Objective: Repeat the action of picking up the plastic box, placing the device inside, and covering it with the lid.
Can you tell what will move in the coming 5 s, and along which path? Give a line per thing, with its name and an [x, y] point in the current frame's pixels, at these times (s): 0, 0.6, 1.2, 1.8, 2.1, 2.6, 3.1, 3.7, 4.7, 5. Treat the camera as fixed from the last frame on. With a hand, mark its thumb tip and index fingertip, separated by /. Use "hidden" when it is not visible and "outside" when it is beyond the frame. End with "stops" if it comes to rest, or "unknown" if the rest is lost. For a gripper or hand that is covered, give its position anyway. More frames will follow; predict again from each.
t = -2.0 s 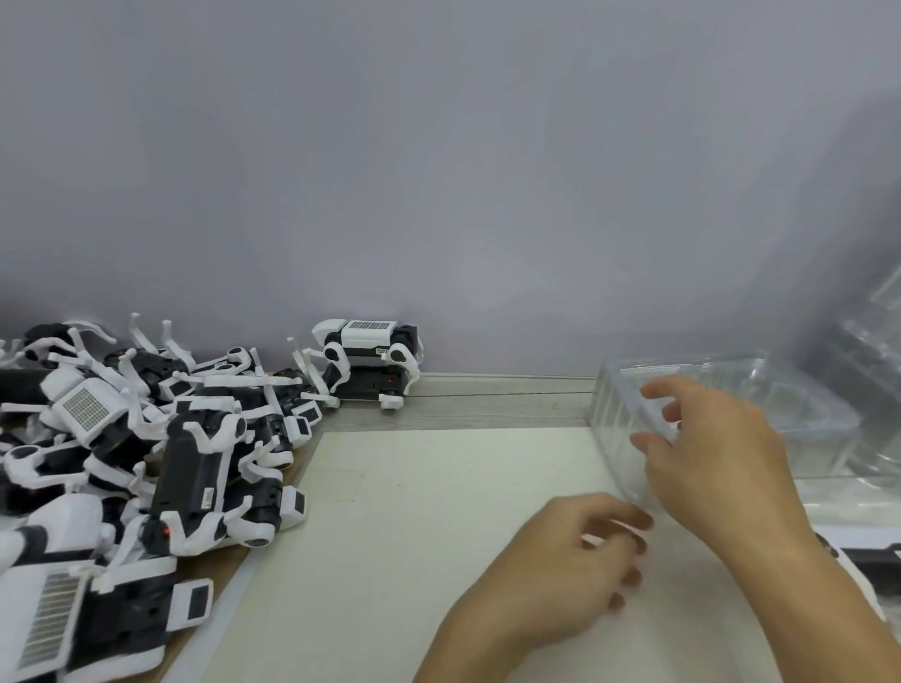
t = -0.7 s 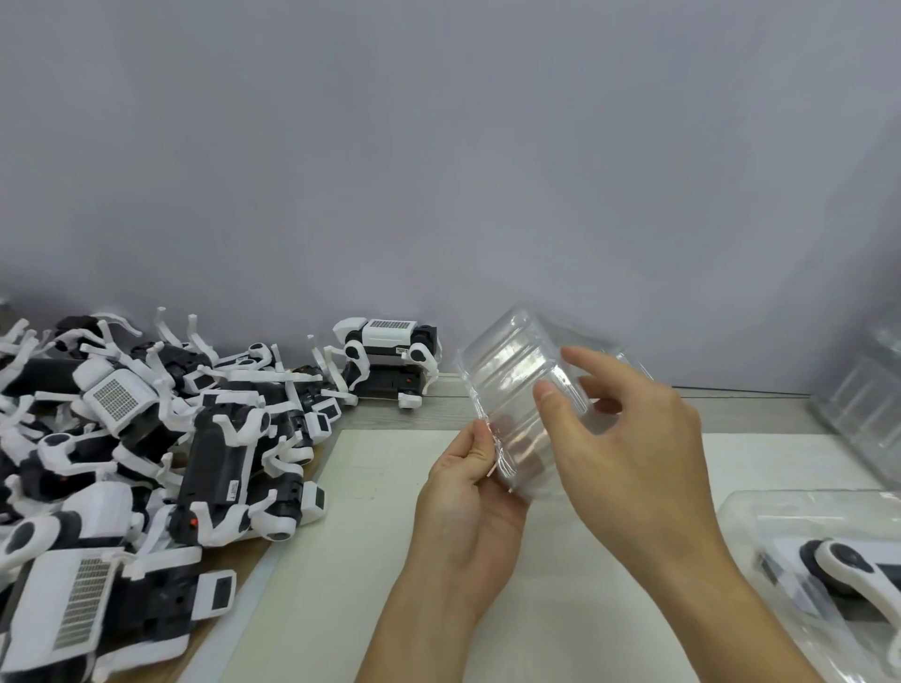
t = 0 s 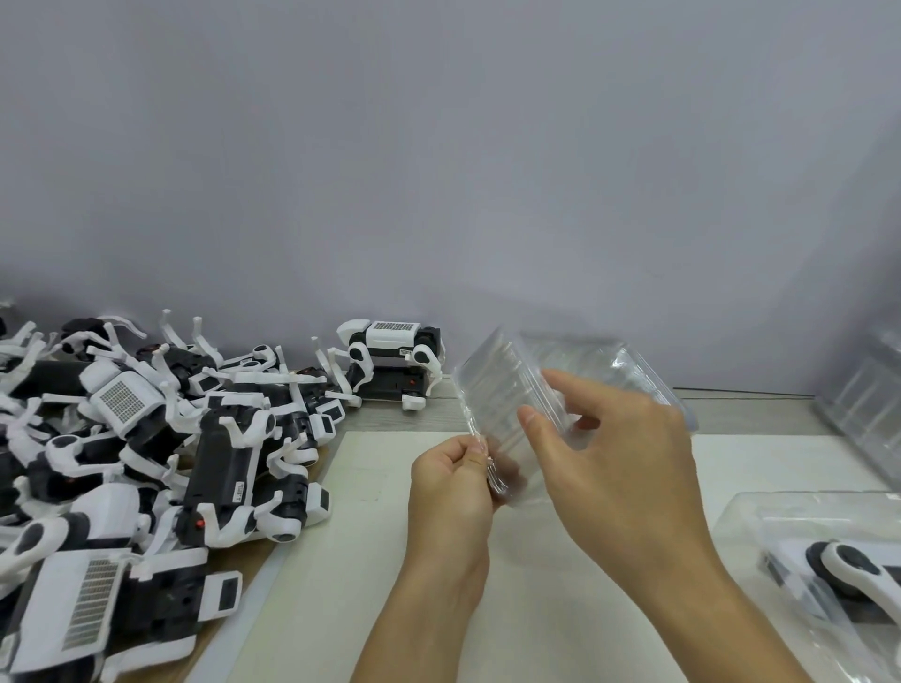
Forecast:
stack of clear plastic trays: [570, 408] [550, 426] [569, 425] [675, 430] [675, 430] [663, 424] [762, 458] [749, 435] stops
clear plastic blister tray: hidden [563, 371] [729, 287] [498, 392] [472, 449] [467, 516] [468, 515] [485, 523] [534, 513] [534, 513]
black and white robot dog: [391, 339] [391, 339] [391, 339] [391, 339] [391, 339] [391, 339] [391, 339] [391, 339] [423, 342] [421, 341]
left hand: [475, 444]/[506, 453] [459, 465]/[480, 457] [480, 425]/[513, 425] [385, 414]/[398, 404] [328, 382]/[369, 389] [397, 473]/[407, 430] [403, 475]/[415, 431] [417, 476]/[436, 435] [395, 351]/[406, 311] [388, 362]/[398, 325]
right hand: [518, 405]/[527, 366] [550, 375]/[561, 337] [793, 284]/[795, 265] [555, 384]/[540, 348] [473, 516]/[464, 461] [583, 474]/[563, 408] [625, 407]/[640, 381] [585, 427]/[574, 405] [590, 412]/[580, 368] [584, 410]/[572, 369]

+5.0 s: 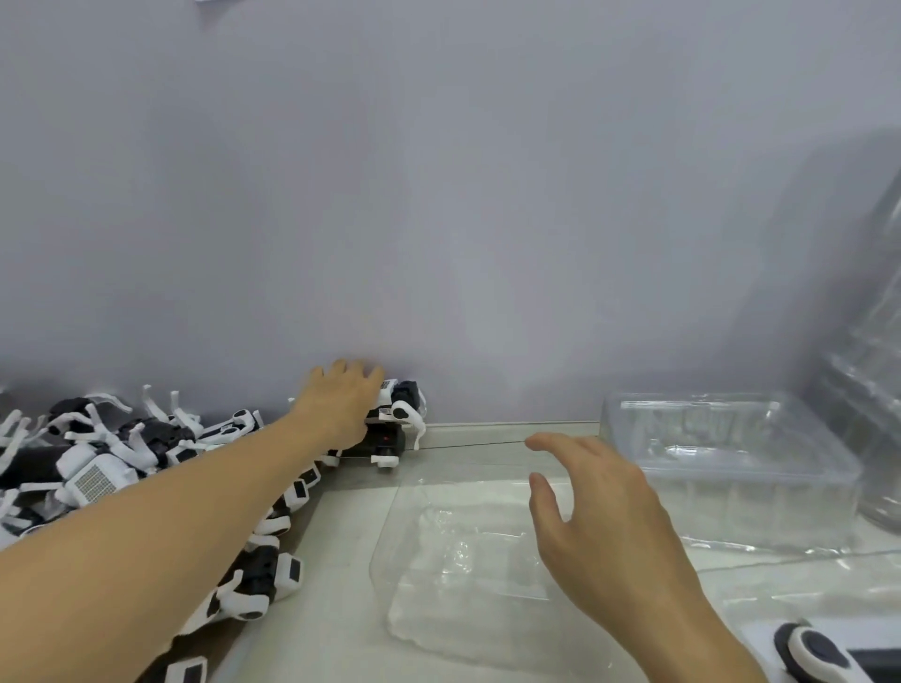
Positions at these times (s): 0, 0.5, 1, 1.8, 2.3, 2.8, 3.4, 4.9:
clear plastic blister tray: [493, 566] [493, 566] [493, 566] [497, 565] [477, 593] [454, 606] stops
black and white robot dog: [391, 396] [388, 366] [418, 438] [493, 464] [462, 505] [431, 531] [438, 539] [434, 560]
left hand: [362, 418]/[371, 381] [386, 393]/[376, 353] [436, 467]/[410, 426] [400, 514]/[420, 451] [387, 570]/[405, 484] [389, 557]/[409, 485] [407, 498]/[407, 481] [405, 513]/[412, 499]
right hand: [533, 465]/[522, 423] [532, 472]/[519, 435] [480, 490]/[511, 369] [502, 490]/[507, 457] [483, 532]/[475, 496] [466, 558]/[446, 521] [475, 565]/[461, 540] [473, 570]/[456, 534]

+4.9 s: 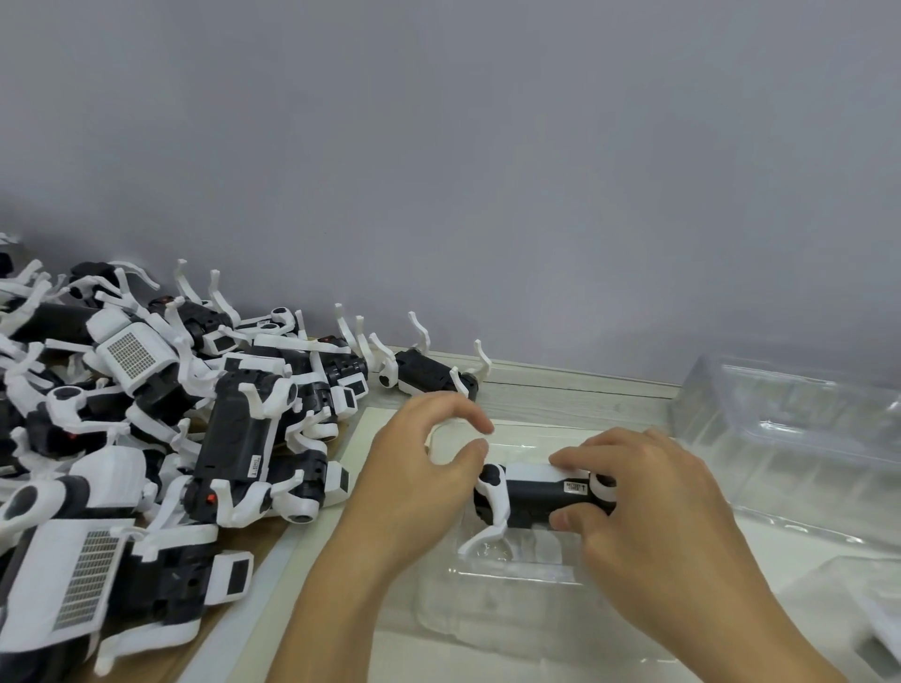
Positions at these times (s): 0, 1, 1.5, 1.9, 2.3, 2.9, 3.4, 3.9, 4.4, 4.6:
clear plastic blister tray: [535, 549] [562, 547] [562, 547] [562, 547] [562, 547] [562, 547] [569, 538] [575, 542] [567, 540] [565, 540]
black and white robot dog: [538, 496] [558, 491] [557, 493] [558, 493] [557, 494] [555, 493] [555, 493] [546, 502] [556, 493] [556, 494]
left hand: [486, 440]/[501, 426] [553, 494]/[546, 457] [558, 490]/[545, 456] [556, 490]/[543, 458] [557, 492]/[542, 456] [547, 477]/[546, 454] [475, 414]/[492, 410] [477, 420]/[491, 412] [484, 431]/[494, 415] [482, 437]/[497, 415]
right hand: [552, 512]/[538, 472] [574, 490]/[553, 440] [594, 468]/[610, 475] [599, 488]/[606, 470] [599, 526]/[619, 478] [583, 473]/[603, 479] [468, 507]/[479, 489] [502, 479]/[509, 484] [584, 458]/[577, 435] [602, 462]/[590, 459]

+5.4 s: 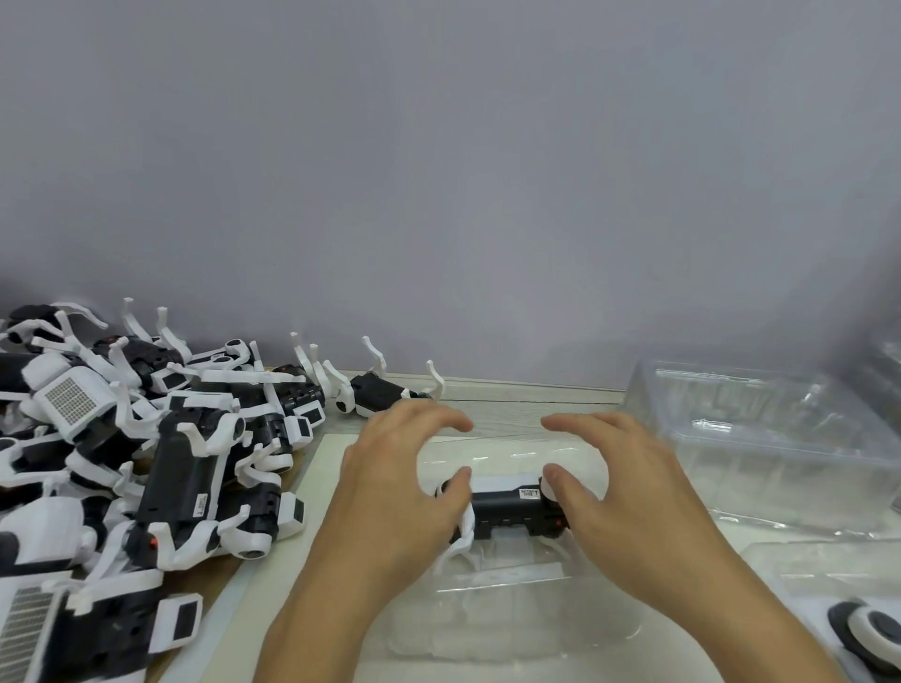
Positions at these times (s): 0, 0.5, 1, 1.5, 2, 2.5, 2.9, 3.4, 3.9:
clear plastic blister tray: [512, 549] [508, 545] [490, 500] [495, 523] [501, 548] [518, 536] [522, 425] [520, 416] [521, 412]
black and white robot dog: [504, 507] [512, 507] [493, 475] [503, 512] [498, 510] [514, 503] [508, 408] [503, 398] [503, 393]
left hand: [476, 463]/[483, 430] [577, 603]/[528, 473] [560, 573]/[513, 445] unknown
right hand: [545, 460]/[534, 410] [552, 448]/[533, 415] [571, 420]/[548, 405] [495, 475]/[489, 497] [488, 459]/[468, 496] [597, 396]/[557, 403] [613, 385]/[601, 345] [615, 386]/[602, 333] [628, 375]/[611, 328]

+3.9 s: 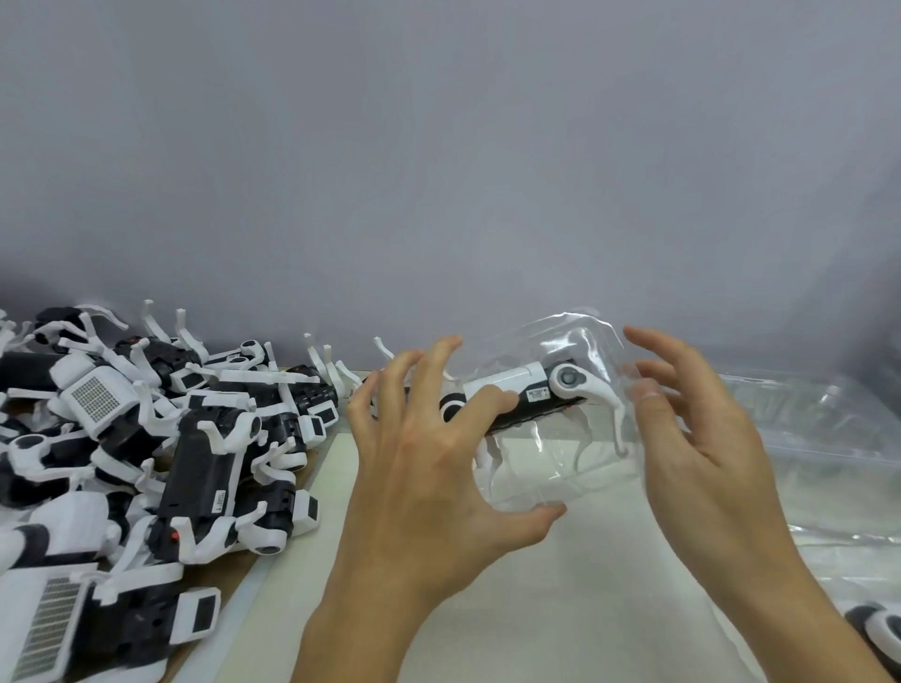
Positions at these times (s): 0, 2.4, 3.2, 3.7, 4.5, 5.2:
clear plastic blister tray: [532, 411] [405, 365] [545, 558] [547, 575] outside outside
black and white robot dog: [514, 393] [428, 355] [534, 516] [530, 531] outside [771, 647]
left hand: [568, 511]/[517, 412] [364, 381]/[435, 377] [577, 638]/[540, 490] [477, 467]/[457, 463] [480, 512]/[439, 552] [579, 523]/[575, 537]
right hand: [639, 375]/[622, 328] [507, 427]/[489, 398] [590, 418]/[570, 400] [573, 487]/[541, 420] [506, 472]/[482, 414] [578, 422]/[546, 395]

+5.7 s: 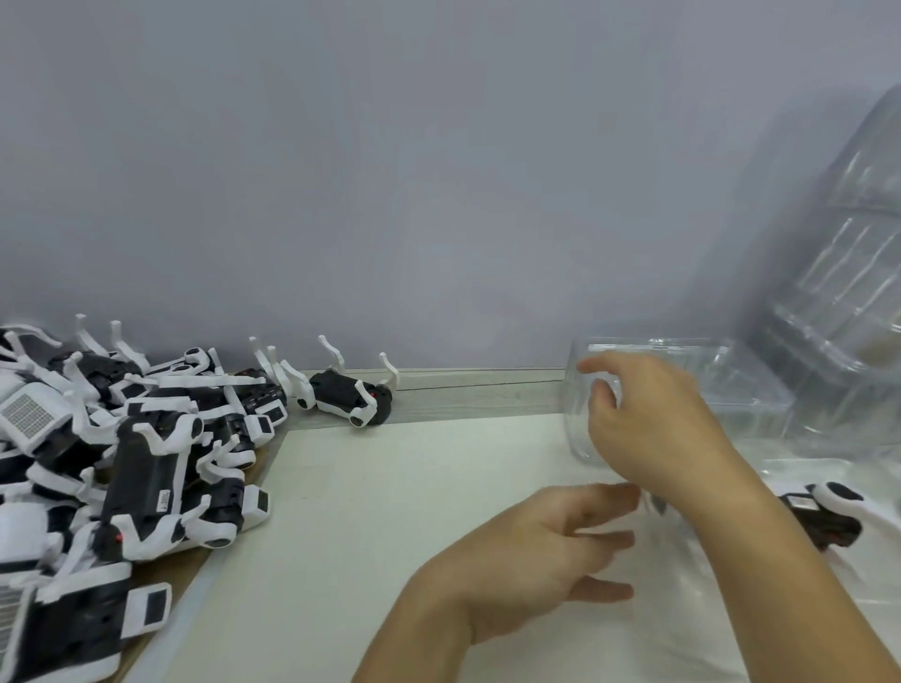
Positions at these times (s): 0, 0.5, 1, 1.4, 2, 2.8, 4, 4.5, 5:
stack of clear plastic trays: [679, 399] [672, 405] [516, 372] [509, 374] [509, 380] [574, 407] [617, 404] stops
clear plastic blister tray: [767, 549] [748, 525] stops
black and white robot dog: [788, 518] [770, 516] stops
clear plastic blister tray: hidden hidden hidden hidden [507, 360] [668, 229] [418, 492] [423, 497] [421, 516]
left hand: [606, 543]/[644, 493] [545, 498]/[585, 487] [462, 399]/[472, 420] [464, 419]/[481, 417] [457, 435]/[481, 436] [472, 462]/[509, 436] [313, 375]/[341, 390] [333, 433]/[362, 408] [375, 401]/[384, 368]
right hand: [600, 381]/[577, 360] [588, 412]/[572, 373] [518, 356]/[513, 329] [500, 362]/[508, 343] [512, 354]/[517, 334] [801, 232]/[772, 216] [285, 536]/[315, 457] [471, 436]/[467, 387] [479, 444]/[458, 420]

